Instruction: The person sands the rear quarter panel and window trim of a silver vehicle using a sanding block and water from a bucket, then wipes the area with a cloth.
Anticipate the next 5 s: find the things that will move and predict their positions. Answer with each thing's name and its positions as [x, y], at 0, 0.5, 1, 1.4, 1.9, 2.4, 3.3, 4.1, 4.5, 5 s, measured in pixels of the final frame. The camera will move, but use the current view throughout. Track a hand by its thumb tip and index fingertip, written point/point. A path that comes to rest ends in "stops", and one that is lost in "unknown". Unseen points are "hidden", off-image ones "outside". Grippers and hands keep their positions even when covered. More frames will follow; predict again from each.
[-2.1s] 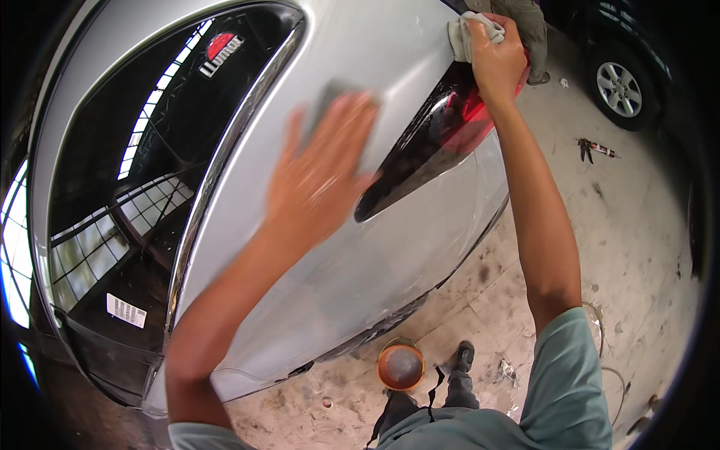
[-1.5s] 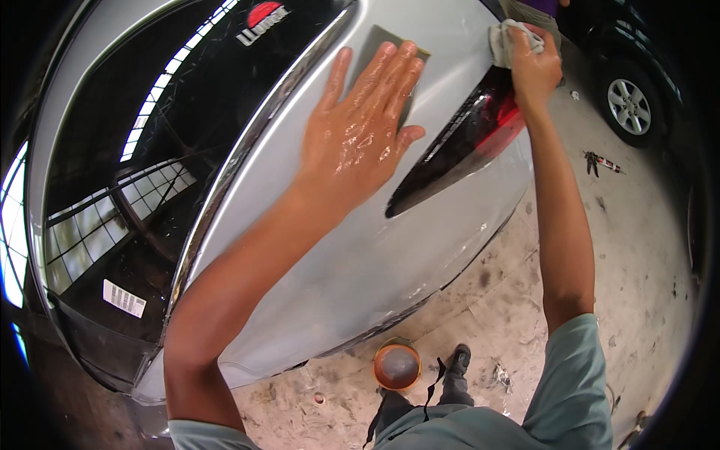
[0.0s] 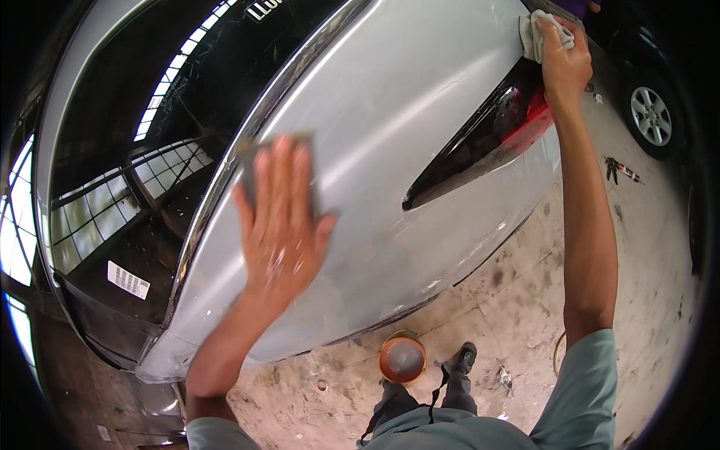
dark gray sandpaper pad: [278, 178] [347, 88] [369, 50] [422, 13] outside [413, 34] [453, 16] [419, 84] [394, 149] [397, 166]
off-white cloth: [540, 35] [540, 35] [537, 35] [541, 36] [537, 37] [528, 37] [524, 34] [521, 34] [529, 36] [535, 35]
left hand: [331, 211]/[297, 151] [393, 144]/[366, 70] [418, 101]/[397, 32] [452, 70]/[443, 0] [460, 36]/outside [439, 78]/[446, 16] [468, 55]/[482, 6] [432, 131]/[449, 73] [412, 190]/[419, 130] [421, 207]/[423, 150]
right hand: [542, 20]/[552, 20] [543, 20]/[553, 21] [543, 24]/[552, 25] [546, 23]/[555, 26] [542, 28]/[551, 29] [535, 28]/[544, 28] [528, 25]/[541, 25] [527, 24]/[538, 25] [533, 24]/[545, 25] [546, 24]/[554, 25]

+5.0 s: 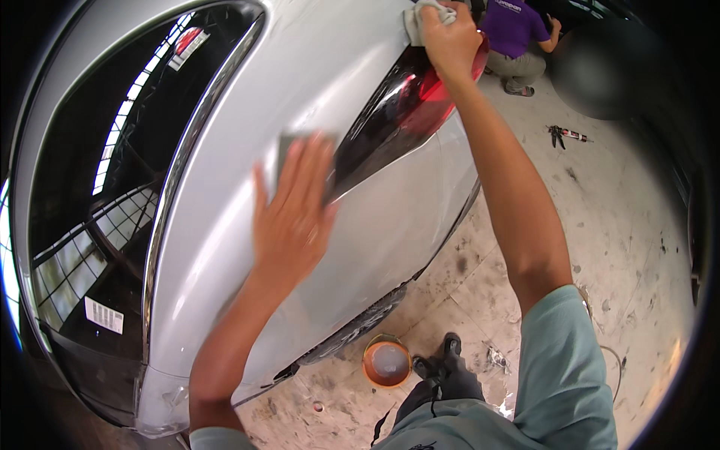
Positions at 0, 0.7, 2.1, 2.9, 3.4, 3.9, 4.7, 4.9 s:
dark gray sandpaper pad: [305, 169] [296, 174] [336, 288] [359, 444] [355, 418] [334, 377] [255, 191] [322, 96]
left hand: [335, 201]/[325, 150] [321, 205]/[311, 153] [342, 332]/[346, 279] [357, 443]/[353, 436] [350, 421]/[347, 410] [328, 390]/[312, 361] [301, 221]/[277, 167] [357, 143]/[357, 73]
right hand: [432, 8]/[443, 7] outside [400, 29]/[413, 2] [176, 170]/[168, 173] [170, 151]/[165, 142] outside outside outside

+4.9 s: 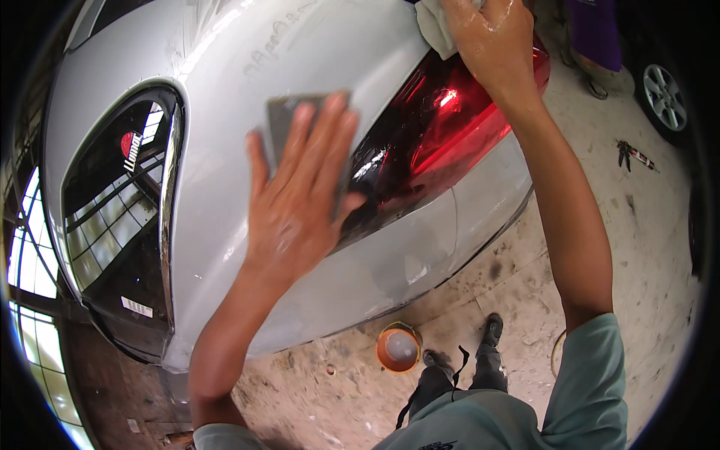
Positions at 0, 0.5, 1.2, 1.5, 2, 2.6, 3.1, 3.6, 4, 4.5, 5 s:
dark gray sandpaper pad: [308, 146] [354, 106] [390, 50] [348, 89] [408, 52] [333, 74] [329, 29] [276, 142] [268, 130] [315, 47] [363, 31]
off-white cloth: [440, 25] [450, 18] outside outside outside outside [491, 1] [493, 2] outside outside outside
left hand: [354, 197]/[351, 115] [385, 180]/[376, 100] [413, 120]/[424, 41] [393, 140]/[395, 63] [424, 124]/[442, 46] [378, 121]/[381, 41] [368, 94]/[361, 20] [333, 138]/[305, 72] [319, 144]/[305, 69] [364, 99]/[362, 21] [394, 83]/[404, 14]

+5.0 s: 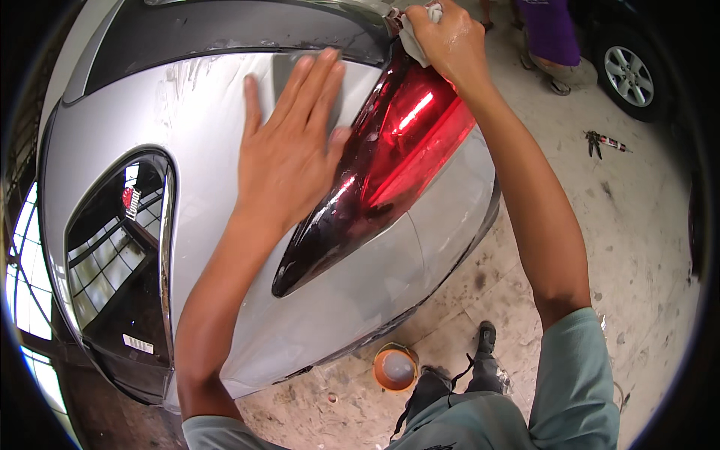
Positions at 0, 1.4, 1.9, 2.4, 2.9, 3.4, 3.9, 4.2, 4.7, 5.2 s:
dark gray sandpaper pad: [307, 94] [324, 107] [339, 109] [314, 123] [331, 95] [238, 140] [213, 123] [223, 147] [219, 91] [249, 137]
off-white cloth: [416, 34] [406, 35] [420, 35] [402, 36] [422, 32] [430, 34] [425, 36] [426, 36] stops
left hand: [338, 134]/[339, 73] [350, 144]/[357, 84] [363, 144]/[365, 88] [353, 144]/[359, 88] [357, 141]/[357, 79] [288, 159]/[258, 100] [262, 129]/[217, 76] [269, 140]/[223, 91] [272, 105]/[235, 52] [301, 140]/[263, 80]

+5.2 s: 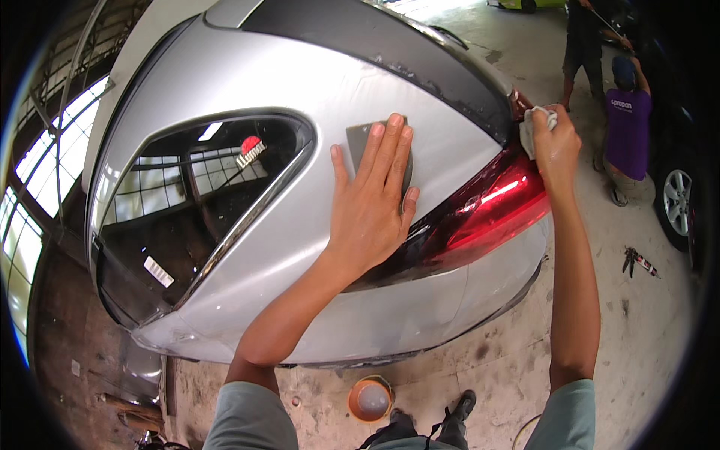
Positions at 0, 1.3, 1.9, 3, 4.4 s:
dark gray sandpaper pad: [379, 155] [438, 144] [403, 252] [515, 333] [514, 359]
off-white cloth: [533, 129] [531, 125] [541, 128] [532, 361] [517, 389]
left hand: [418, 177]/[412, 117] [453, 184]/[465, 132] [415, 295]/[425, 243] [307, 71]/[252, 41] [171, 55]/[147, 58]
right hand: [537, 108]/[543, 111] [536, 104]/[543, 113] [546, 107]/[553, 107] [539, 343]/[543, 349] [530, 374]/[526, 372]

